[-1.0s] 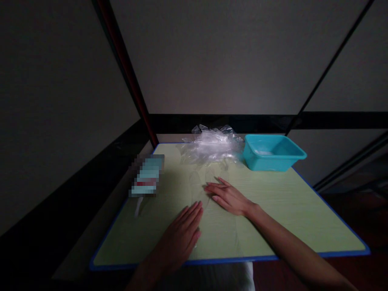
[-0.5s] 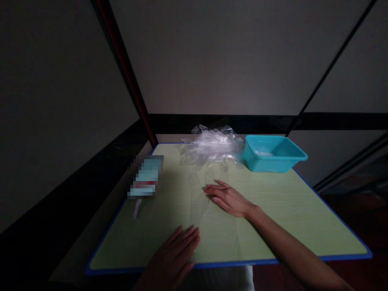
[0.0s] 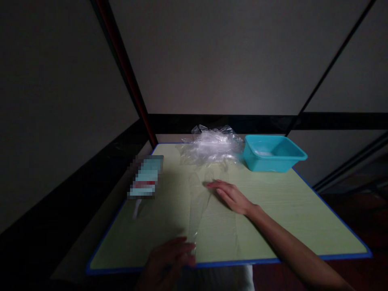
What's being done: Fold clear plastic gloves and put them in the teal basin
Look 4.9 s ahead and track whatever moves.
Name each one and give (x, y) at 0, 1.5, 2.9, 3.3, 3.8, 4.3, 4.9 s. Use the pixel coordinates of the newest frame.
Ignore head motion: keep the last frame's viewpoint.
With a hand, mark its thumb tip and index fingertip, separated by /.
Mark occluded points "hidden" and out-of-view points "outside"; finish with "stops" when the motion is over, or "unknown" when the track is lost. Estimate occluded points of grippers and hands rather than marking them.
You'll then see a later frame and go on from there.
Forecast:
right hand: (216, 195)/(206, 190) (224, 180)/(212, 174) (223, 181)/(212, 177) (237, 182)/(228, 183) (236, 279)/(225, 243) (234, 269)/(229, 255) (232, 238)/(223, 237)

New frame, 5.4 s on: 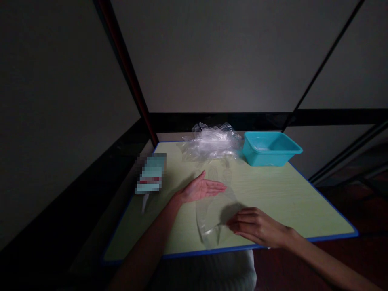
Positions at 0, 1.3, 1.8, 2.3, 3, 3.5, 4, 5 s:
clear plastic glove: (216, 205) (215, 181) (214, 179) stops
left hand: (205, 171)/(225, 187) (197, 160)/(218, 171) (207, 167)/(215, 166) (206, 164)/(214, 163) (208, 170)/(213, 158) (193, 164)/(193, 155) (197, 167)/(196, 168) (202, 165)/(201, 161)
right hand: (238, 235)/(228, 233) (225, 165)/(223, 168) (225, 162)/(223, 165) (224, 164)/(225, 157) (223, 171)/(223, 159) stops

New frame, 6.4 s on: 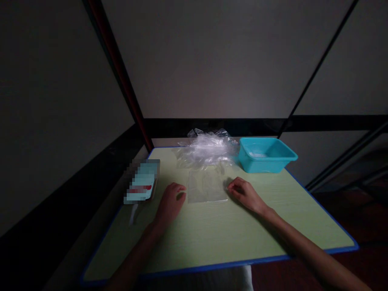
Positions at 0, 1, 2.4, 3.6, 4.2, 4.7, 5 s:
left hand: (183, 193)/(187, 190) (195, 215)/(201, 201) (192, 206)/(198, 205) (189, 206)/(195, 207) (184, 219)/(189, 209) (195, 216)/(200, 202) (210, 203)/(217, 190)
right hand: (230, 190)/(227, 190) (225, 213)/(218, 200) (226, 200)/(224, 201) (227, 204)/(229, 208) (235, 219)/(227, 209) (232, 199)/(230, 192) (229, 198)/(227, 188)

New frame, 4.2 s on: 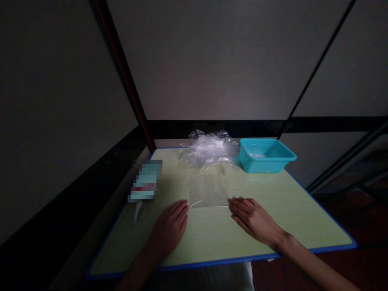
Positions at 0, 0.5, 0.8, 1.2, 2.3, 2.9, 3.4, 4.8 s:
left hand: (185, 217)/(191, 207) (196, 214)/(201, 201) (210, 202)/(217, 189) (216, 203)/(226, 193) (211, 214)/(219, 192) (185, 228)/(189, 204) (208, 196)/(208, 182) (195, 192)/(200, 184)
right hand: (235, 218)/(227, 207) (232, 197)/(230, 192) (229, 197)/(227, 187) (234, 186)/(229, 184) (229, 219)/(220, 197) (233, 234)/(222, 204) (210, 196)/(210, 181) (207, 195)/(203, 183)

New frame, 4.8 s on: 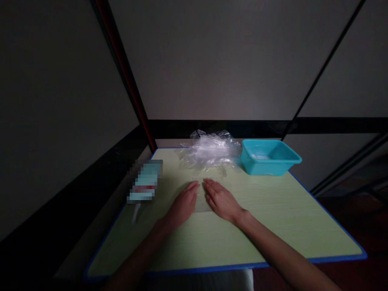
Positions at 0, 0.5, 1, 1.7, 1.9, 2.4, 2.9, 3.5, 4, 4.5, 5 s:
clear plastic glove: (206, 195) (206, 195) (206, 195) (209, 198) (210, 196) (211, 189) (211, 178) (217, 181) (219, 213) (213, 205) (213, 204)
left hand: (195, 193)/(200, 186) (198, 198)/(199, 185) (197, 212)/(204, 196) (200, 215)/(205, 199) (200, 214)/(205, 199) (197, 189)/(199, 189) (195, 176)/(196, 178) (197, 168)/(196, 174) (203, 192)/(199, 196) (200, 191)/(200, 192) (200, 186)/(200, 189)
right hand: (208, 197)/(203, 184) (210, 199)/(213, 182) (230, 213)/(231, 217) (229, 208)/(225, 209) (229, 201)/(226, 204) (228, 184)/(228, 186) (226, 173)/(225, 172) (236, 164)/(236, 164) (235, 183)/(236, 186) (227, 185)/(227, 187) (227, 185)/(228, 182)

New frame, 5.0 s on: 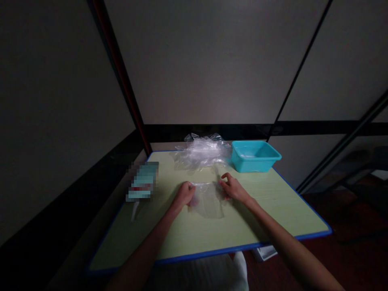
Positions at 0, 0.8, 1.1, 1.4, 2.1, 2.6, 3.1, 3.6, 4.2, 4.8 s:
clear plastic glove: (207, 200) (205, 201) (207, 200) (207, 200) (207, 200) (207, 200) (207, 200) (210, 203) (212, 209) (211, 209)
left hand: (195, 185)/(195, 188) (188, 201)/(185, 192) (185, 199)/(186, 192) (197, 195)/(201, 186) (196, 199)/(197, 185) (191, 193)/(195, 182) (183, 185)/(185, 178) stops
right hand: (220, 182)/(221, 180) (221, 207)/(221, 195) (230, 196)/(227, 187) (220, 198)/(215, 188) (220, 200)/(217, 185) (224, 189)/(218, 182) (220, 181)/(217, 180) (230, 193)/(226, 191) (233, 209)/(216, 188) (233, 214)/(212, 187)

